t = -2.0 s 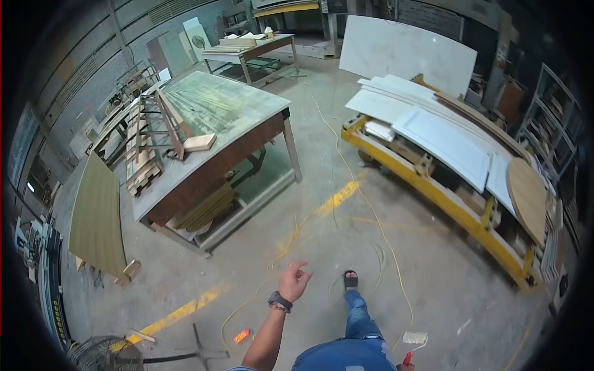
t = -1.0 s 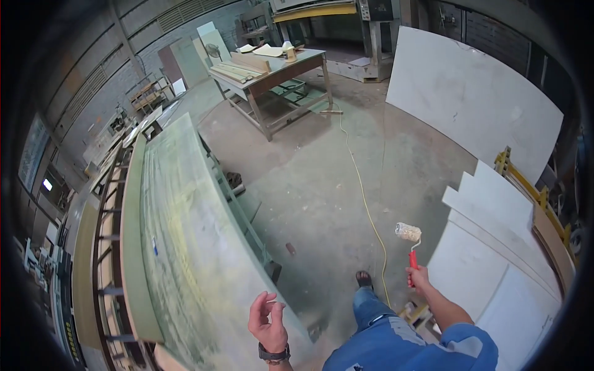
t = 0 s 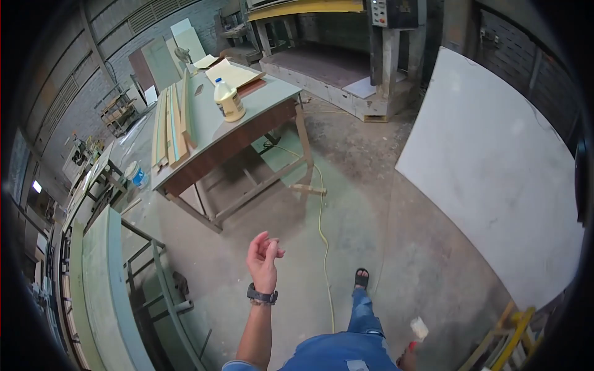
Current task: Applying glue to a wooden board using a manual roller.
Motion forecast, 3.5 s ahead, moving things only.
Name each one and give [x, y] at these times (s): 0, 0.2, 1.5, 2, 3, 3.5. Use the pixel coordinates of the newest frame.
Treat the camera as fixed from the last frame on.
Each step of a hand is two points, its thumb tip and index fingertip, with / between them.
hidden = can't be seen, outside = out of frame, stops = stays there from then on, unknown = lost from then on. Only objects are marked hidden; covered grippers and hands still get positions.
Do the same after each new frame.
paint roller with red handle: [417, 338] [423, 273] [296, 65] [261, 65] [216, 78] [216, 78]
plastic glue jug: [228, 102] [228, 102] [228, 102] [235, 105] [245, 94] [256, 107]
blue bottle cap: [218, 81] [218, 81] [208, 110] [218, 103] [237, 91] hidden
left hand: [273, 243]/[267, 233] [303, 181]/[296, 178] [212, 104]/[205, 107] [217, 99]/[216, 101] [242, 84]/[245, 86] [253, 97]/[251, 101]
right hand: [409, 345]/[409, 348] [414, 285]/[412, 289] [306, 77]/[309, 77] [272, 75]/[273, 75] [237, 77]/[230, 83] [245, 80]/[244, 83]

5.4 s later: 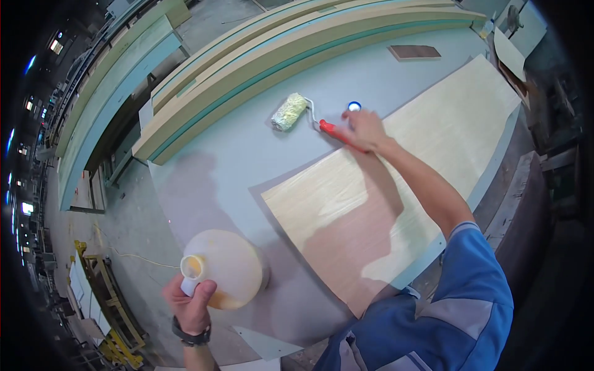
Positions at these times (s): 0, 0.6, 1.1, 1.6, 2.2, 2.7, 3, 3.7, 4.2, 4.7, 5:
paint roller with red handle: [313, 119] [427, 110] [450, 146] [442, 144] [450, 149] [475, 143] [473, 126] [419, 122] [381, 128] [349, 136] [346, 134]
plastic glue jug: [223, 271] [325, 247] [285, 180] [291, 120] [317, 61] [351, 49] [335, 63] [234, 176] [229, 194] [214, 198] [217, 194]
blue bottle cap: [354, 107] [317, 81] stops
left hand: [209, 286]/[203, 274] [442, 246]/[410, 247] [379, 162]/[351, 154] [368, 98]/[341, 96] [381, 64]/[366, 51] [409, 52]/[393, 41] [394, 60]/[378, 53] [317, 164]/[302, 155] [305, 179]/[291, 174] [283, 185]/[273, 180] [286, 180]/[270, 179]
right hand: [343, 126]/[349, 115] [438, 150]/[433, 144] [456, 186]/[452, 176] [441, 181]/[439, 174] [441, 178]/[440, 174] [468, 167]/[464, 165] [470, 154]/[465, 152] [429, 159]/[426, 150] [409, 156]/[404, 141] [387, 152]/[380, 139] [384, 144]/[374, 131]

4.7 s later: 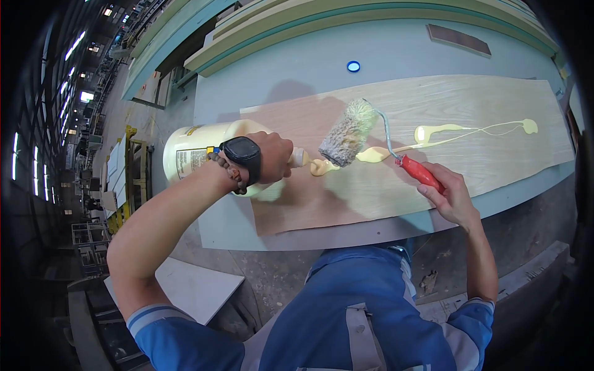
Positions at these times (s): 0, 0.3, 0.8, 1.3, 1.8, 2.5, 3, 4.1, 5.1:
paint roller with red handle: [384, 147] [380, 143] [379, 127] [358, 162] [391, 146] [400, 152] [317, 154] [352, 123] [367, 127]
plastic glue jug: [223, 156] [226, 153] [263, 151] [197, 154] [203, 173] stops
light wood veneer sheet: [413, 150] [413, 150] [413, 150] [413, 150] [413, 150] [413, 150] [413, 150] [413, 150] [405, 159]
left hand: [282, 173]/[277, 162] [286, 169]/[272, 160] [296, 159]/[276, 149] [156, 134]/[159, 152] [170, 169]/[173, 175] [275, 190]/[265, 194] [274, 204]/[269, 206] [274, 208]/[269, 212] [297, 226]/[293, 227]
right hand: [420, 188]/[421, 166] [421, 177]/[419, 154] [428, 156]/[416, 134] [400, 175]/[385, 161] [430, 151]/[413, 136] [438, 159]/[416, 147] [359, 150]/[340, 144] [392, 116]/[371, 110] [402, 120]/[383, 114]

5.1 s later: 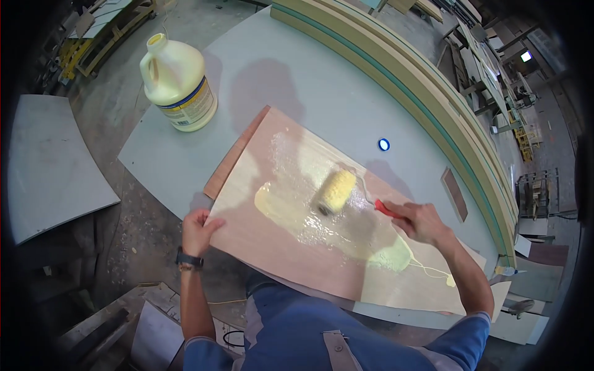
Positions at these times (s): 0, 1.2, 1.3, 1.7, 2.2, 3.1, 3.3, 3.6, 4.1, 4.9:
paint roller with red handle: [363, 197] [332, 152] [325, 148] [322, 138] [313, 118] [321, 121] [363, 157] [312, 134] [313, 155] [269, 153]
light wood veneer sheet: [339, 225] [342, 219] [340, 221] [336, 222] [337, 217] stops
left hand: [222, 218]/[217, 216] [221, 207]/[217, 200] [221, 208]/[217, 202] [222, 208]/[216, 202] [222, 206]/[217, 201] [218, 211]/[211, 203] [216, 210]/[209, 202] [219, 197]/[208, 189] [219, 199]/[210, 198] [221, 196]/[211, 195]
right hand: [394, 218]/[385, 200] [365, 171]/[353, 154] [359, 168]/[348, 151] [360, 157]/[349, 140] [349, 137]/[339, 123] [357, 141]/[346, 126] [394, 178]/[384, 160] [347, 158]/[335, 141] [350, 178]/[334, 161] [309, 177]/[289, 160]

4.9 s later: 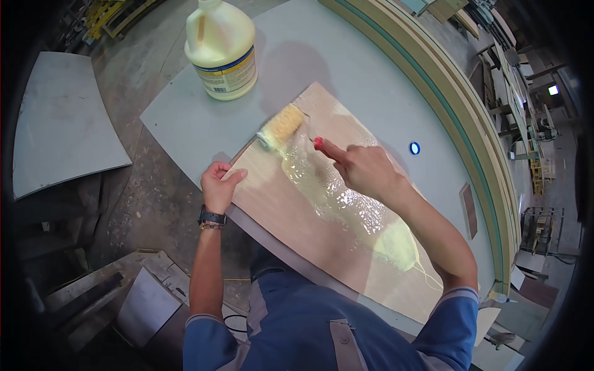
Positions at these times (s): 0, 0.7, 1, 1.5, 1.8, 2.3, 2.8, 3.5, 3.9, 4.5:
paint roller with red handle: [304, 134] [298, 146] [311, 131] [341, 201] [326, 191] [292, 178] [307, 197] [284, 154] [306, 142] [271, 163]
left hand: [243, 172]/[232, 170] [240, 173]/[231, 173] [244, 171]/[234, 171] [241, 170]/[231, 170] [246, 160]/[233, 157] [240, 156]/[236, 155] [235, 152]/[231, 150] [303, 240]/[306, 238] [303, 238]/[305, 241] [305, 234]/[307, 237]
right hand: [342, 166]/[324, 145] [336, 171]/[319, 150] [350, 160]/[335, 140] [379, 232]/[362, 211] [364, 222]/[347, 200] [334, 212]/[313, 186] [343, 232]/[328, 208] [319, 183]/[307, 160] [337, 178]/[326, 154] [308, 198]/[291, 174]

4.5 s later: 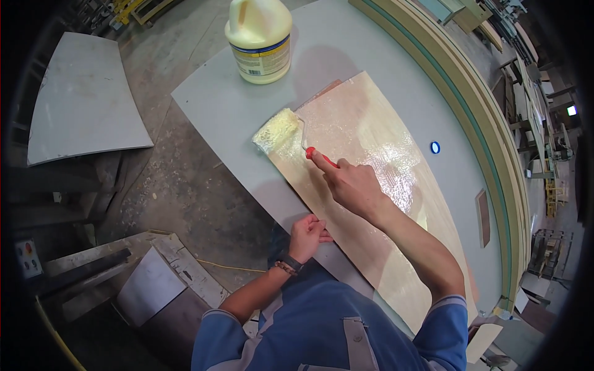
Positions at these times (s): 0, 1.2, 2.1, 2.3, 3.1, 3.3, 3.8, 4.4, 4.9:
paint roller with red handle: [299, 143] [337, 208] [306, 189] [319, 156] [390, 202] [374, 179] [422, 264] [397, 265] [387, 256]
light wood veneer sheet: [379, 199] [380, 203] [377, 197] [377, 196] [382, 210] [379, 207] [391, 219] stops
left hand: [323, 221]/[325, 224] [344, 249]/[347, 250] [345, 250]/[348, 250] [344, 251]/[347, 250] [374, 296]/[375, 297] [387, 298]/[386, 300] [398, 290]/[399, 294] [401, 290]/[400, 295] [403, 290]/[404, 297]
right hand: [331, 181]/[317, 155] [365, 242]/[348, 215] [334, 219]/[323, 192] [340, 189]/[337, 166] [411, 238]/[405, 217] [395, 214]/[387, 192] [434, 288]/[432, 273] [416, 290]/[410, 273] [404, 279]/[394, 263]

